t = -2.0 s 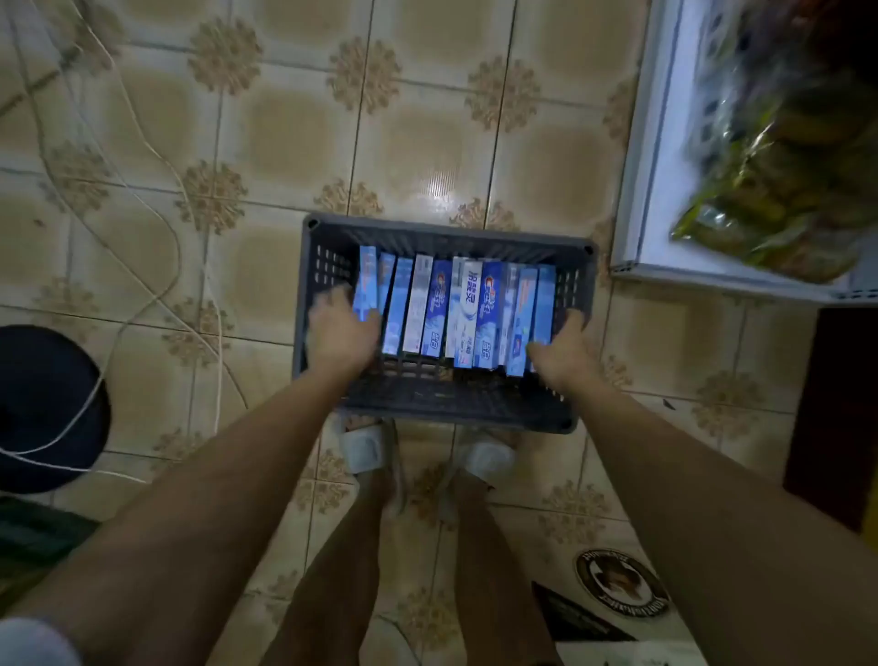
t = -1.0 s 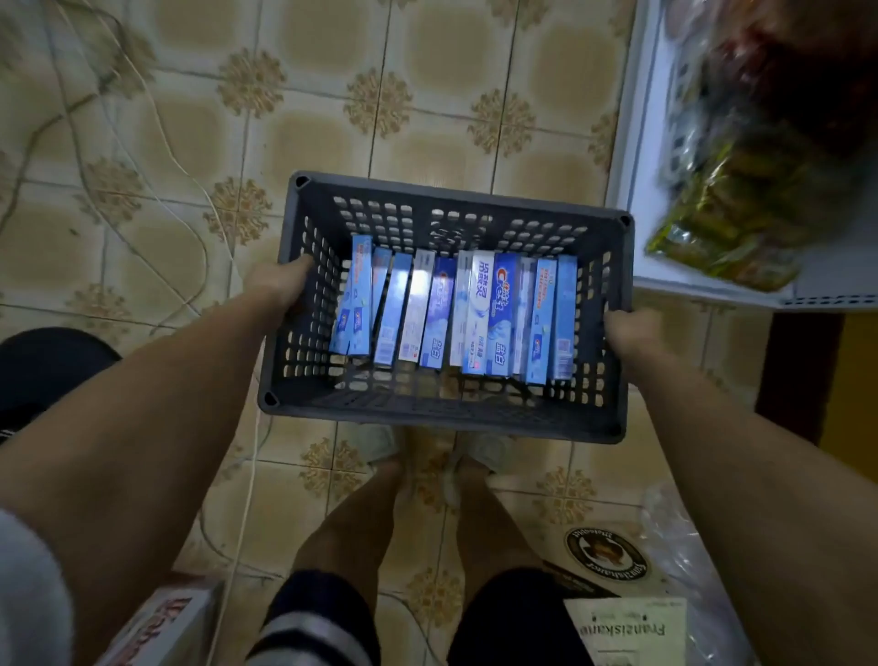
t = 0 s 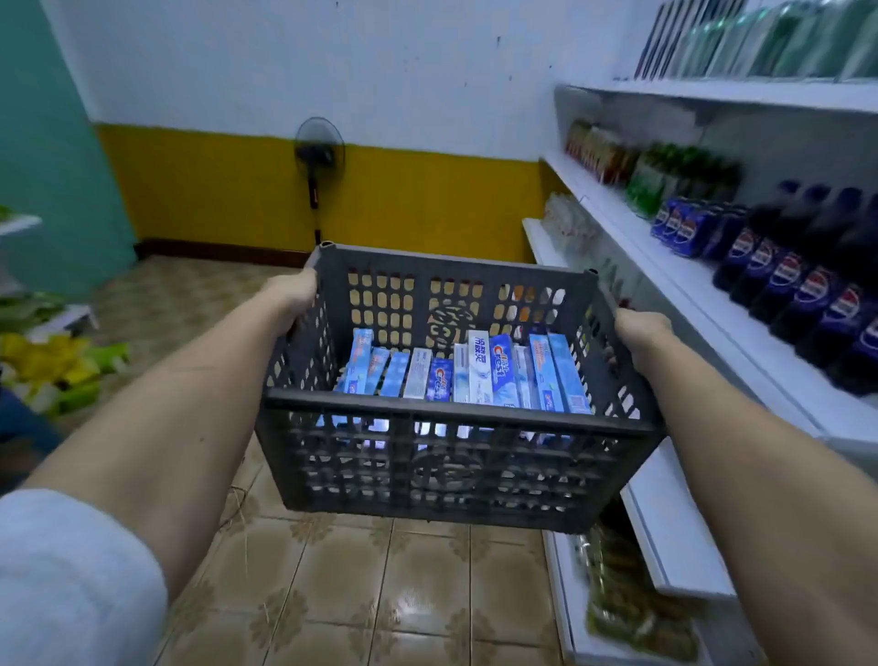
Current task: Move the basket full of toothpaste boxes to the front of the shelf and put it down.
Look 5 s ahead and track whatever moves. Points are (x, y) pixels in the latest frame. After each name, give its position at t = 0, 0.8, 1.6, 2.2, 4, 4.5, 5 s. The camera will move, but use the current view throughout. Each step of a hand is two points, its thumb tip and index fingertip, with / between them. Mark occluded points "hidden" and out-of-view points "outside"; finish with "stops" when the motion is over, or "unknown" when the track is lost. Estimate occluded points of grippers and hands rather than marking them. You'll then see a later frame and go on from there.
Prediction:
dark gray plastic basket: (460, 384) (463, 304) (442, 247) (451, 229) (483, 278) (485, 305) (490, 298)
blue Crest toothpaste box: (503, 373) (492, 293) (462, 243) (466, 229) (485, 296) (485, 324) (493, 315)
blue Crest toothpaste box: (545, 373) (521, 294) (482, 247) (482, 232) (488, 282) (487, 312) (492, 319)
blue Crest toothpaste box: (358, 364) (387, 297) (396, 249) (410, 241) (486, 279) (487, 306) (490, 309)
blue Crest toothpaste box: (394, 378) (414, 305) (412, 255) (424, 245) (483, 289) (484, 316) (489, 317)
blue Crest toothpaste box: (568, 373) (537, 294) (494, 248) (491, 233) (488, 297) (486, 327) (494, 335)
left hand: (315, 262)/(317, 298) (358, 216)/(364, 240) (377, 190)/(376, 213) (396, 192)/(395, 211) unknown
right hand: (610, 308)/(615, 336) (563, 250)/(570, 271) (511, 211)/(520, 226) (505, 199)/(512, 211) (494, 278)/(488, 282) (489, 310)/(487, 313) (496, 310)/(498, 315)

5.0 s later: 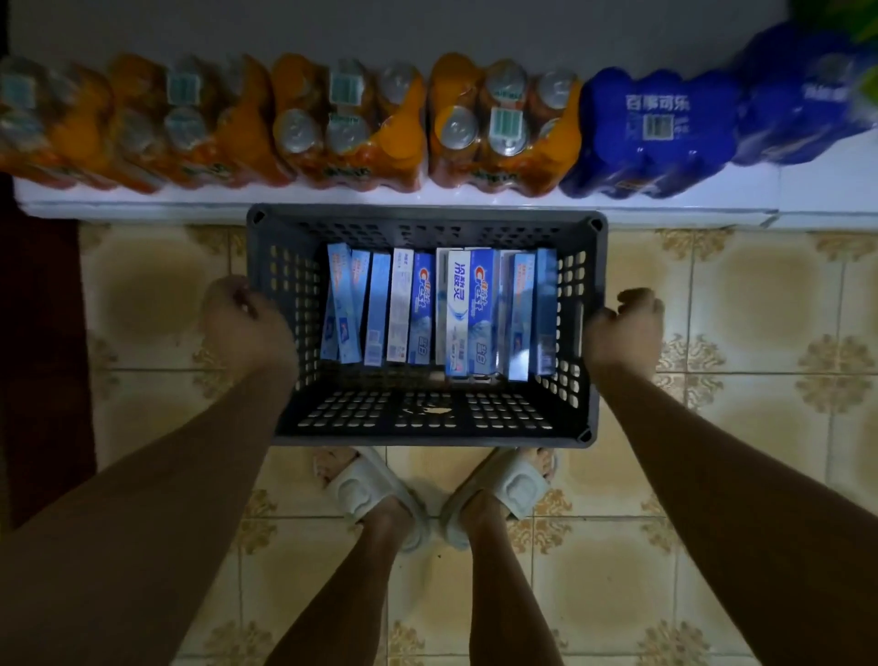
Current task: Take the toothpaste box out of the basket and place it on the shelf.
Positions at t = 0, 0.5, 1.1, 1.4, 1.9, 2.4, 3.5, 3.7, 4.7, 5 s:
blue Crest toothpaste box: (481, 310) (481, 310) (473, 299) (477, 302) (444, 327) hidden hidden hidden hidden hidden
blue Crest toothpaste box: (521, 316) (521, 316) (517, 303) (510, 312) (554, 334) hidden hidden hidden hidden hidden
left hand: (250, 293)/(249, 282) (500, 335)/(489, 319) (470, 329)/(451, 312) (489, 325)/(468, 307) (446, 285)/(473, 316) unknown
right hand: (602, 314)/(614, 301) (542, 333)/(545, 327) (501, 325)/(528, 305) (512, 322)/(514, 309) (574, 334)/(539, 334) unknown

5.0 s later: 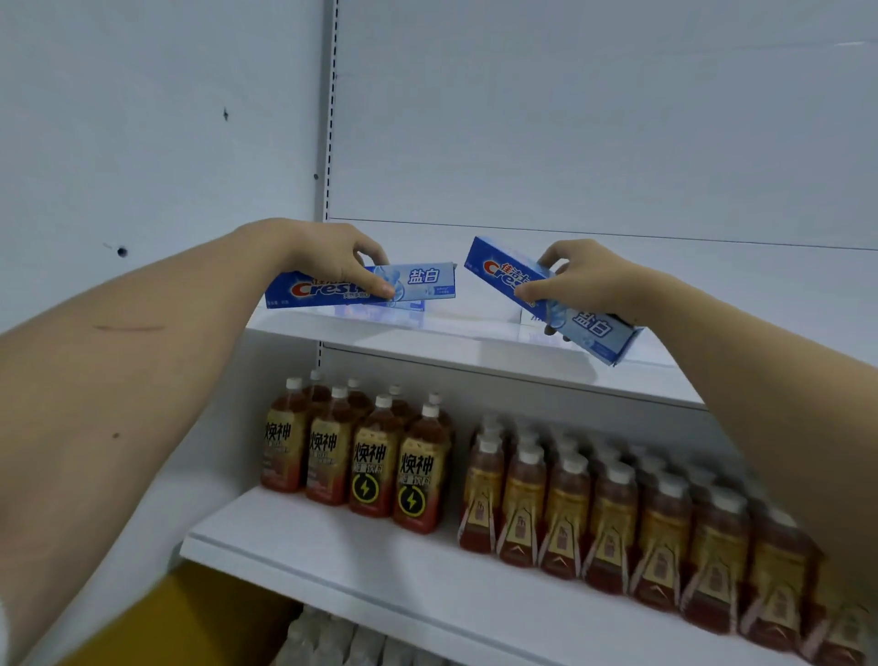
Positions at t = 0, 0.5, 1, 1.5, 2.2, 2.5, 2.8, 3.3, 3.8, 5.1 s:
blue Crest toothpaste box: (551, 299) (482, 294) (469, 308) stops
left hand: (396, 291)/(389, 281) (366, 296)/(365, 285) (367, 305)/(371, 293) (389, 285)/(385, 277) (415, 218)/(417, 247) (403, 236)/(432, 265) (361, 413)/(415, 418) outside outside outside
right hand: (517, 295)/(535, 280) (463, 295)/(469, 281) (465, 311)/(462, 299) (463, 292)/(465, 275) (529, 240)/(510, 259) (571, 287)/(536, 295) (563, 477)/(521, 458) outside outside outside

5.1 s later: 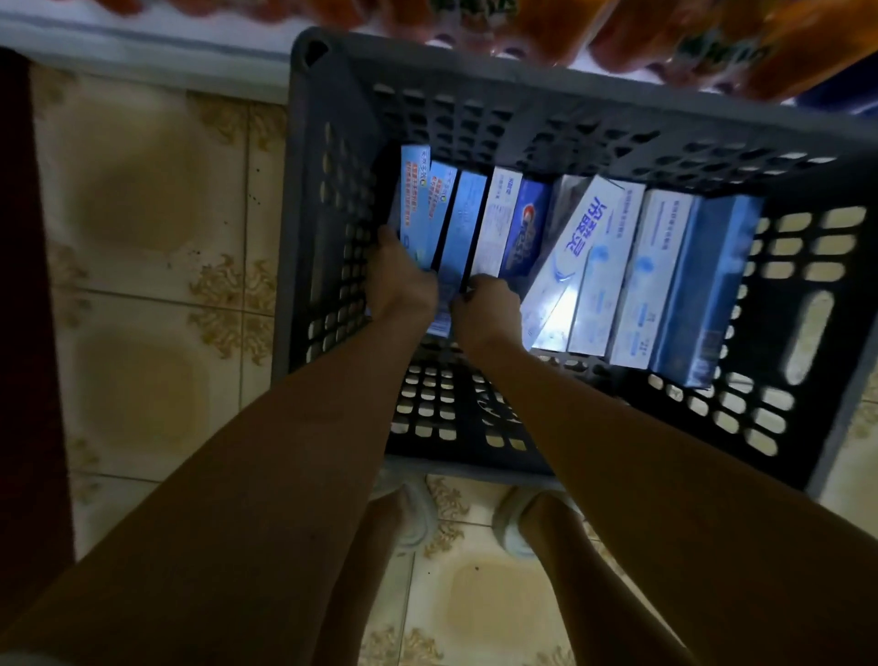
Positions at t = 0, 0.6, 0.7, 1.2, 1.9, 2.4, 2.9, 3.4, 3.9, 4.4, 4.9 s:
blue Crest toothpaste box: (414, 213) (384, 243) (385, 244) (395, 273) hidden hidden hidden hidden hidden hidden hidden
blue Crest toothpaste box: (460, 244) (459, 238) (456, 241) (498, 255) outside hidden hidden hidden hidden hidden hidden
left hand: (436, 276)/(402, 243) (419, 302)/(382, 282) (418, 299)/(380, 281) (397, 250)/(381, 253) unknown
right hand: (460, 297)/(459, 298) (440, 276)/(446, 282) (441, 276)/(450, 273) (483, 287)/(483, 282) unknown

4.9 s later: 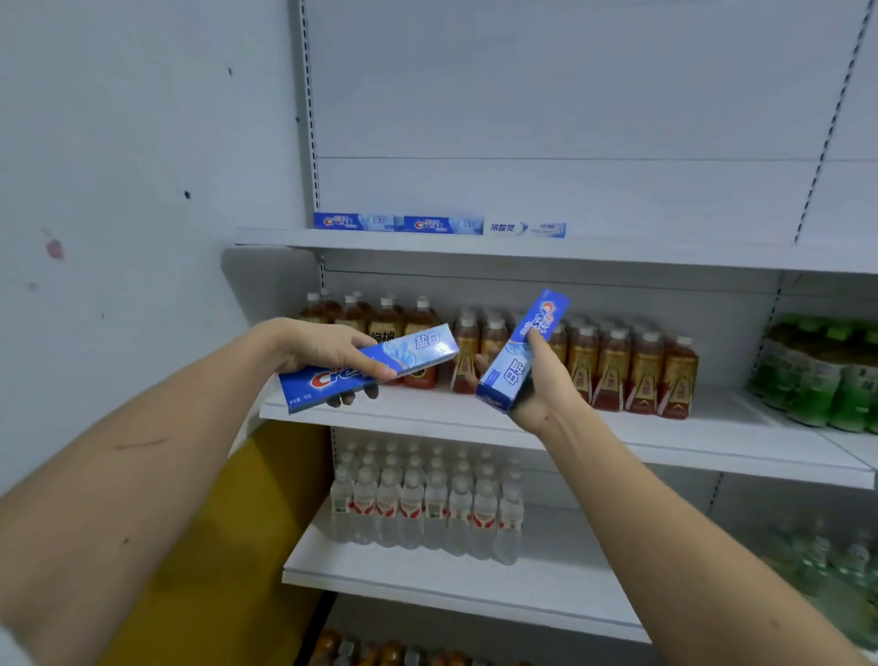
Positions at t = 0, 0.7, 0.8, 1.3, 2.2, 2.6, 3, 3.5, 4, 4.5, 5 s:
blue Crest toothpaste box: (370, 368) (387, 231) (390, 209) (366, 198) (349, 223) (356, 222) (356, 222) (356, 222) (356, 222) hidden hidden
blue Crest toothpaste box: (524, 350) (512, 221) (515, 196) (489, 179) (436, 225) (439, 226) (439, 226) (439, 226) (439, 226) hidden hidden
left hand: (394, 377)/(387, 372) (410, 216)/(390, 228) (410, 200)/(395, 204) (375, 200)/(374, 186) (354, 225)/(364, 215) (374, 208)/(377, 200) (407, 197)/(402, 197) (417, 196)/(431, 215) (403, 386)/(420, 393) (465, 534)/(473, 544) outside
right hand: (523, 329)/(504, 340) (491, 245)/(492, 237) (500, 228)/(506, 224) (501, 200)/(502, 192) (456, 213)/(449, 209) (459, 204)/(457, 201) (472, 215)/(473, 209) (510, 213)/(500, 216) (481, 384)/(469, 387) (540, 552)/(526, 557) outside

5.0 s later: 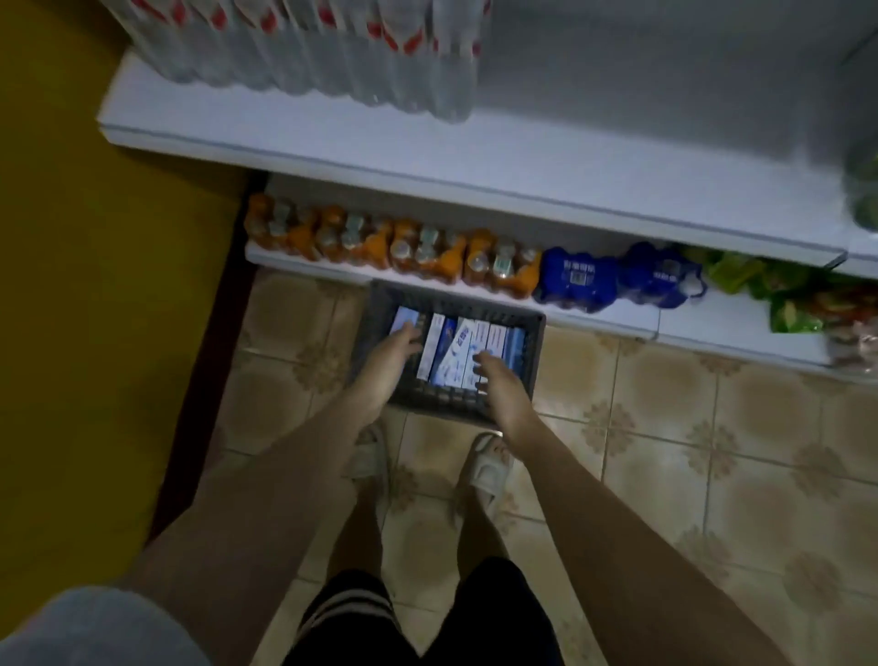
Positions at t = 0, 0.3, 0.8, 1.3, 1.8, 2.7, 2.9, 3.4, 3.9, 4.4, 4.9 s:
blue Crest toothpaste box: (514, 350) (514, 350) (512, 350) (485, 365) (455, 353) (449, 360) (448, 357) (430, 326) (297, 220) outside outside
blue Crest toothpaste box: hidden hidden hidden (504, 349) (506, 352) (492, 371) (487, 368) (483, 343) (463, 246) outside hidden
left hand: (416, 323)/(425, 332) (429, 379)/(430, 376) (471, 380)/(474, 375) (484, 359)/(481, 361) (453, 338)/(468, 357) (449, 346)/(456, 361) (448, 339)/(458, 355) (434, 312)/(441, 323) (293, 195)/(306, 201) unknown
right hand: (480, 352)/(473, 358) (475, 391)/(477, 391) (497, 370)/(515, 356) (475, 368)/(488, 365) (502, 365)/(510, 356) (499, 366)/(482, 368) (497, 348)/(470, 357) (463, 325)/(462, 338) (403, 233)/(431, 227) outside unknown

